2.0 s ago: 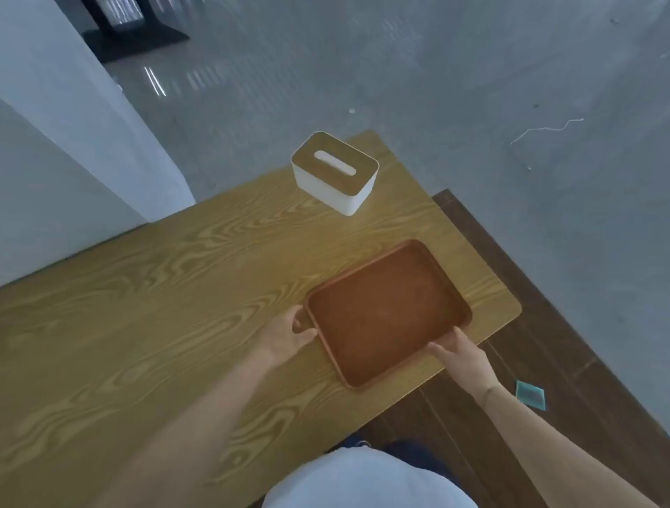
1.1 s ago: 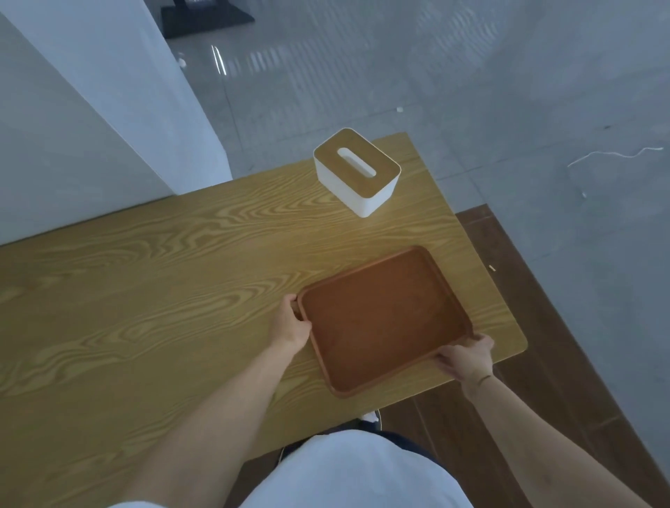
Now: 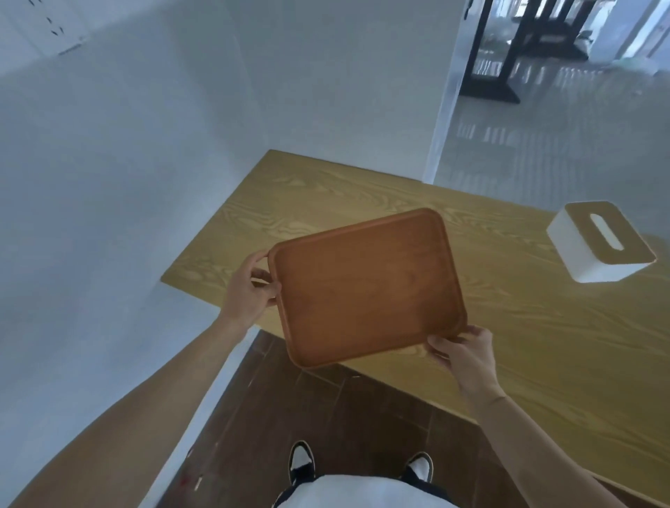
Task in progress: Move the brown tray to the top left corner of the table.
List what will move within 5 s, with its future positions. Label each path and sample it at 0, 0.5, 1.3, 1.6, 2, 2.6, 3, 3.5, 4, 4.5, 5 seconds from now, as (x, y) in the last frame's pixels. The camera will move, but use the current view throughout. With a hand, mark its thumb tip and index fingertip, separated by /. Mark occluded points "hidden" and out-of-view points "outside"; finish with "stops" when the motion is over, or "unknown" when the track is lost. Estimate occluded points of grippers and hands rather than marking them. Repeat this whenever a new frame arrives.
brown tray: (367, 288) (315, 272) (355, 226) (359, 217) (363, 222) (364, 217) (363, 217) (371, 208) (375, 198) stops
left hand: (280, 286)/(274, 253) (237, 259)/(235, 229) (298, 198)/(304, 177) (309, 186)/(319, 171) (319, 193)/(328, 181) (318, 210)/(314, 203) (310, 234)/(306, 214) (320, 225)/(317, 201) (325, 214)/(322, 191) (320, 220)/(313, 200) (333, 230)/(334, 224)
right hand: (429, 337)/(459, 323) (365, 321)/(395, 311) (383, 265)/(408, 272) (380, 259)/(405, 265) (380, 258)/(402, 270) (380, 250)/(412, 243) (381, 251)/(414, 241) (391, 239)/(422, 225) (393, 228)/(424, 215) (393, 230)/(420, 222) (402, 251)/(416, 248)

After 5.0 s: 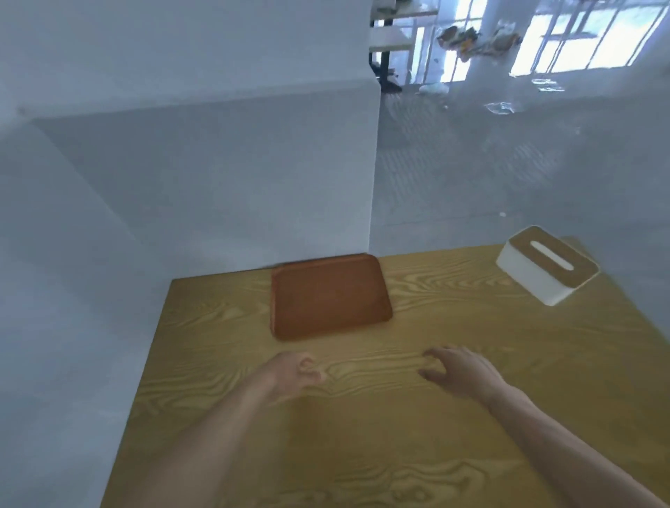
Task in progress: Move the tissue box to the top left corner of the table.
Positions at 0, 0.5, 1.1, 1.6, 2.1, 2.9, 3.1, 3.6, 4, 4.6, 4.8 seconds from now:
white tissue box with wooden lid: (546, 265) (546, 265) (546, 265) (546, 265) (546, 265) (528, 273) (528, 273) (528, 273) (504, 290) (420, 405) (369, 476)
left hand: (324, 377)/(313, 359) (405, 414)/(399, 395) (570, 465)/(551, 424) (639, 421)/(609, 386) (560, 301)/(547, 282) (520, 274)/(557, 237) (520, 273)/(558, 235) (536, 285)/(547, 231) (535, 323)/(522, 251) (481, 480)/(419, 389) outside/(347, 487)
right hand: (418, 368)/(422, 350) (504, 480)/(508, 459) outside outside (646, 323)/(641, 306) (542, 280)/(571, 244) (542, 282)/(567, 242) (564, 293)/(560, 232) (565, 324)/(540, 249) (509, 456)/(438, 373) outside/(376, 449)

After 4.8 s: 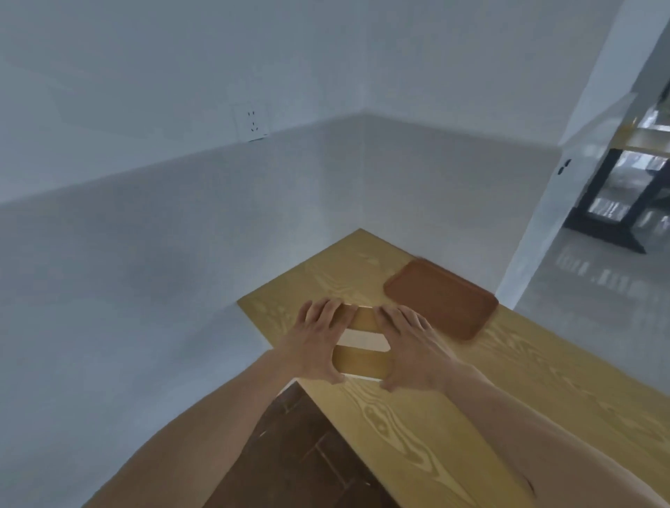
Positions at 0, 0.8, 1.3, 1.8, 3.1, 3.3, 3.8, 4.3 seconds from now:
white tissue box with wooden lid: (363, 342) (285, 299) (326, 269) (336, 265) (339, 254) (348, 243) (361, 227) (363, 225)
left hand: (346, 380)/(352, 307) (267, 325)/(281, 274) (308, 285)/(326, 250) (318, 276)/(341, 248) (312, 273)/(328, 251) (323, 260)/(339, 240) (340, 238)/(352, 228) (340, 238)/(354, 226)
right hand: (377, 385)/(376, 306) (290, 326)/(300, 273) (326, 292)/(342, 250) (333, 281)/(353, 250) (329, 276)/(346, 265) (341, 264)/(356, 250) (356, 249)/(368, 235) (360, 248)/(371, 232)

